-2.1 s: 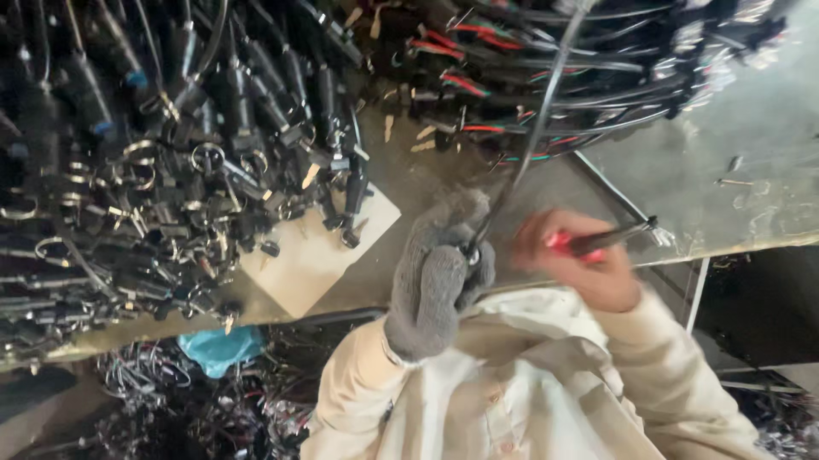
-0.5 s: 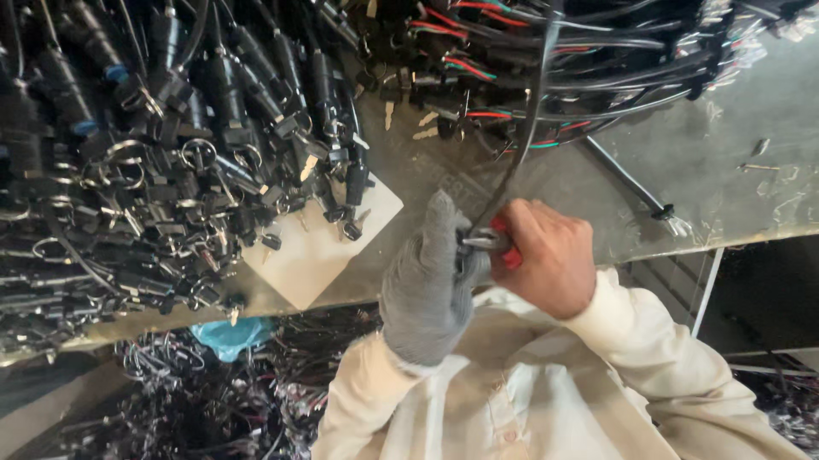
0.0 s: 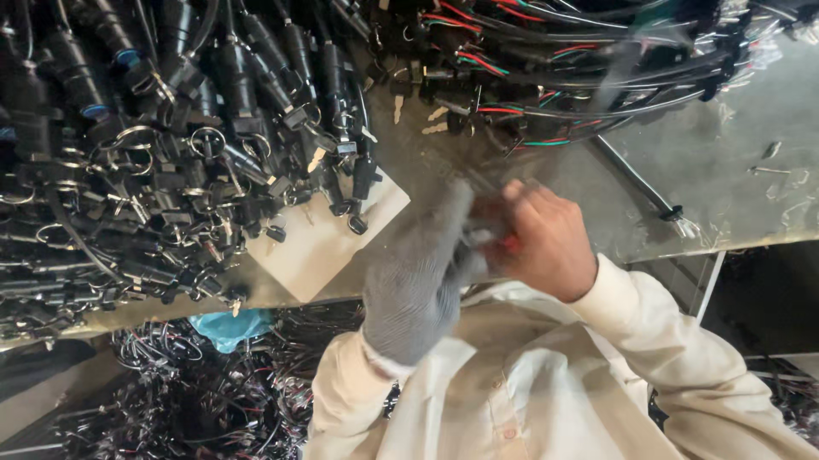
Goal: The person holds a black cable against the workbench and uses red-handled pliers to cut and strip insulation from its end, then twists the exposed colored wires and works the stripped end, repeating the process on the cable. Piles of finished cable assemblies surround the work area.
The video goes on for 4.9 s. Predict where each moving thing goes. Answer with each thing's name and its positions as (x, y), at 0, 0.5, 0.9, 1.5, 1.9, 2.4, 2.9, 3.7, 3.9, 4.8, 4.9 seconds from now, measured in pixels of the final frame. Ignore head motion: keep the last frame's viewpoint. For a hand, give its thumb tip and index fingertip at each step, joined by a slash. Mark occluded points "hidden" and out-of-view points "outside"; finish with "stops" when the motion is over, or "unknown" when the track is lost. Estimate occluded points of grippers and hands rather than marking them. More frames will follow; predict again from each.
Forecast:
red-handled pliers: (502, 241) (514, 189) stops
black key switch with cable: hidden hidden (498, 58) (426, 283) (420, 235) (593, 310) (584, 220) (369, 264) (373, 245) (389, 219) (389, 217)
left hand: (462, 263)/(441, 192) (183, 176)/(67, 118) (459, 169)/(428, 110) (480, 222)/(488, 182) (391, 264)/(426, 228) (594, 343)/(583, 284) (507, 278)/(533, 287) (486, 254)/(463, 235) (493, 256)/(467, 230) (498, 268)/(504, 224) (495, 271)/(504, 232)
right hand: (485, 243)/(500, 197) (522, 71)/(544, 20) (606, 92)/(576, 85) (522, 285)/(509, 268) (469, 264)/(488, 253) (761, 369)/(621, 351) (772, 115)/(674, 107) (510, 247)/(490, 212) (503, 258)/(500, 217) (500, 257)/(491, 253) (497, 266)/(498, 266)

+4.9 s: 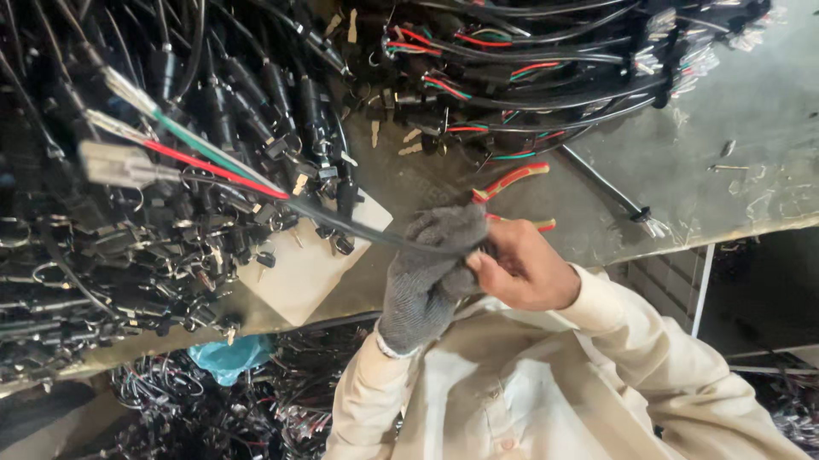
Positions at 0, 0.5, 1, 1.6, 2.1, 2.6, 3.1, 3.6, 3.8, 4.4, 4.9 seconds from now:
red-handled pliers: (494, 199) (494, 199) (498, 214) (502, 226) (501, 236) (493, 238) (500, 245) (482, 244) (495, 248) (479, 229) (483, 204)
black key switch with cable: (377, 236) (471, 156) (403, 147) (506, 175) (532, 194) (503, 183) (513, 176) (492, 160) (527, 217) (509, 172) hidden
left hand: (481, 282)/(487, 243) (470, 258)/(477, 241) (398, 230)/(421, 215) (435, 278)/(467, 232) (442, 280)/(477, 220) (473, 291)/(448, 221) (460, 264)/(431, 220) (446, 254)/(421, 204) (473, 297)/(462, 225) (438, 267)/(406, 208) (259, 208)/(164, 160)
right hand: (487, 278)/(489, 278) (481, 262)/(467, 230) (488, 236)/(509, 190) (502, 230)/(479, 201) (473, 245)/(477, 214) (488, 243)/(484, 215) (502, 247)/(502, 226) (475, 262)/(485, 233) (471, 242)/(482, 226) (477, 235)/(488, 212) (501, 57)/(501, 50)

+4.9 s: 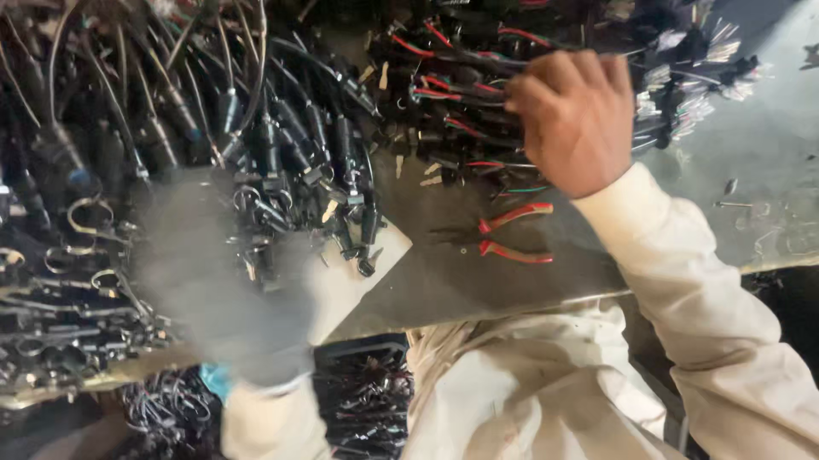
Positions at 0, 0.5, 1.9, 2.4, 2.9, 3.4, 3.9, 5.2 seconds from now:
red-handled pliers: (496, 235) (496, 235) (496, 235) (496, 235) (496, 235) (496, 235) (496, 235) (554, 231)
black key switch with cable: (518, 87) (542, 156) (620, 330) (418, 215) (388, 294) (385, 287) (410, 234) (495, 209)
left hand: (292, 228)/(216, 182) (499, 256)/(487, 244) (583, 362)/(593, 355) (472, 274)/(479, 247) (477, 284)/(460, 260) (485, 285)/(473, 261) (511, 298)/(510, 255) (454, 284)/(441, 233)
right hand: (514, 102)/(515, 96) (611, 148)/(631, 135) (807, 262)/(736, 330) (483, 288)/(461, 241) (520, 272)/(495, 233) (496, 284)/(485, 244) (500, 284)/(488, 281) (551, 254)/(542, 241)

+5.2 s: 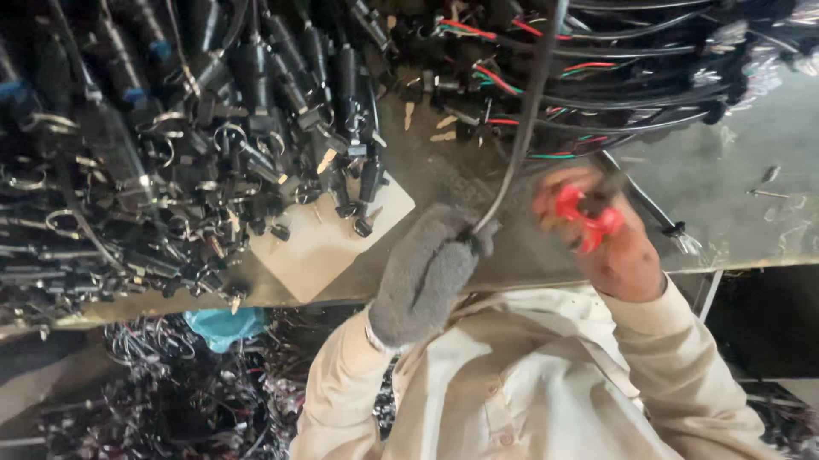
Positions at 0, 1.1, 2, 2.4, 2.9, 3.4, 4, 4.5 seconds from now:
red-handled pliers: (589, 212) (503, 239) (505, 252) (499, 247) (517, 254) (511, 253) (502, 232) (526, 211)
black key switch with cable: (511, 176) (495, 181) (517, 185) (533, 185) (538, 210) (542, 202) (461, 196) hidden
left hand: (457, 254)/(447, 197) (480, 278)/(453, 210) (466, 278)/(455, 216) (469, 271)/(450, 203) (464, 303)/(480, 232) (460, 311)/(443, 233) (424, 275)/(398, 193) (359, 201)/(286, 123)
right hand: (563, 231)/(555, 215) (498, 259)/(504, 216) (472, 253)/(493, 231) (487, 260)/(496, 229) (509, 256)/(514, 233) (495, 246)/(522, 240) (497, 247)/(512, 211) (583, 130)/(565, 115)

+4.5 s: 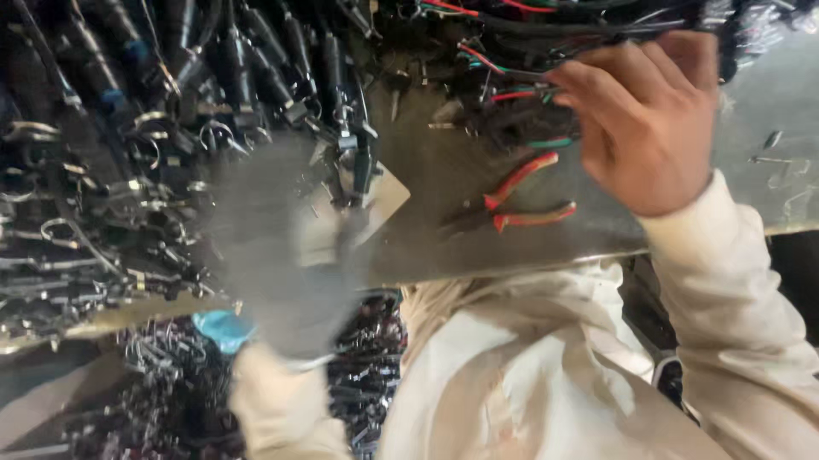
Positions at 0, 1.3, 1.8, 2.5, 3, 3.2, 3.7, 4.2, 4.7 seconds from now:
black key switch with cable: (557, 79) (415, 245) (633, 331) (391, 242) (369, 216) (382, 197) (445, 166) (402, 212) (416, 146)
left hand: (351, 191)/(270, 116) (461, 277)/(493, 237) (588, 396)/(601, 339) (480, 232)/(467, 210) (484, 244)/(454, 215) (472, 233)/(451, 195) (499, 254)/(485, 201) (497, 278)/(499, 264) (445, 223)/(455, 177)
right hand: (576, 106)/(557, 91) (473, 274)/(495, 241) outside/(801, 339) (514, 231)/(504, 189) (528, 237)/(491, 200) (503, 238)/(487, 201) (500, 243)/(483, 235) (496, 284)/(474, 277) (483, 255)/(506, 178)

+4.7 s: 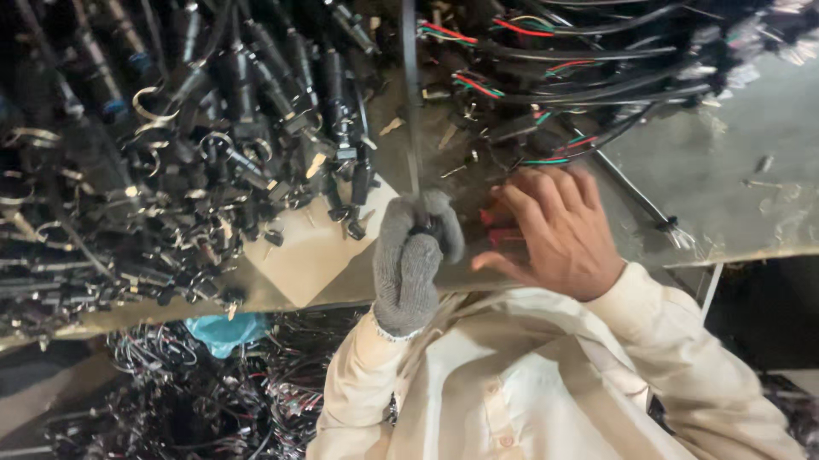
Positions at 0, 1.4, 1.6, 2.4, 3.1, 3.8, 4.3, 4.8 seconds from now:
red-handled pliers: (502, 226) (507, 242) (509, 246) (512, 251) (495, 255) (482, 229) (499, 214) (499, 214)
black key switch with cable: (415, 160) (564, 223) (547, 223) (507, 200) (529, 217) (446, 194) hidden hidden
black key switch with cable: hidden hidden hidden hidden hidden hidden (548, 58) (538, 186)
left hand: (441, 237)/(452, 191) (466, 281)/(440, 227) (471, 296)/(462, 231) (454, 275)/(442, 227) (469, 301)/(458, 232) (397, 258)/(356, 213) (323, 146)/(244, 60) (507, 269)/(491, 231)
right hand: (478, 268)/(503, 193) (504, 252)/(495, 214) (468, 236)/(517, 224) (507, 260)/(518, 241) (467, 263)/(487, 236) (463, 261)/(490, 204) (542, 89)/(546, 65) (592, 165)/(605, 138)

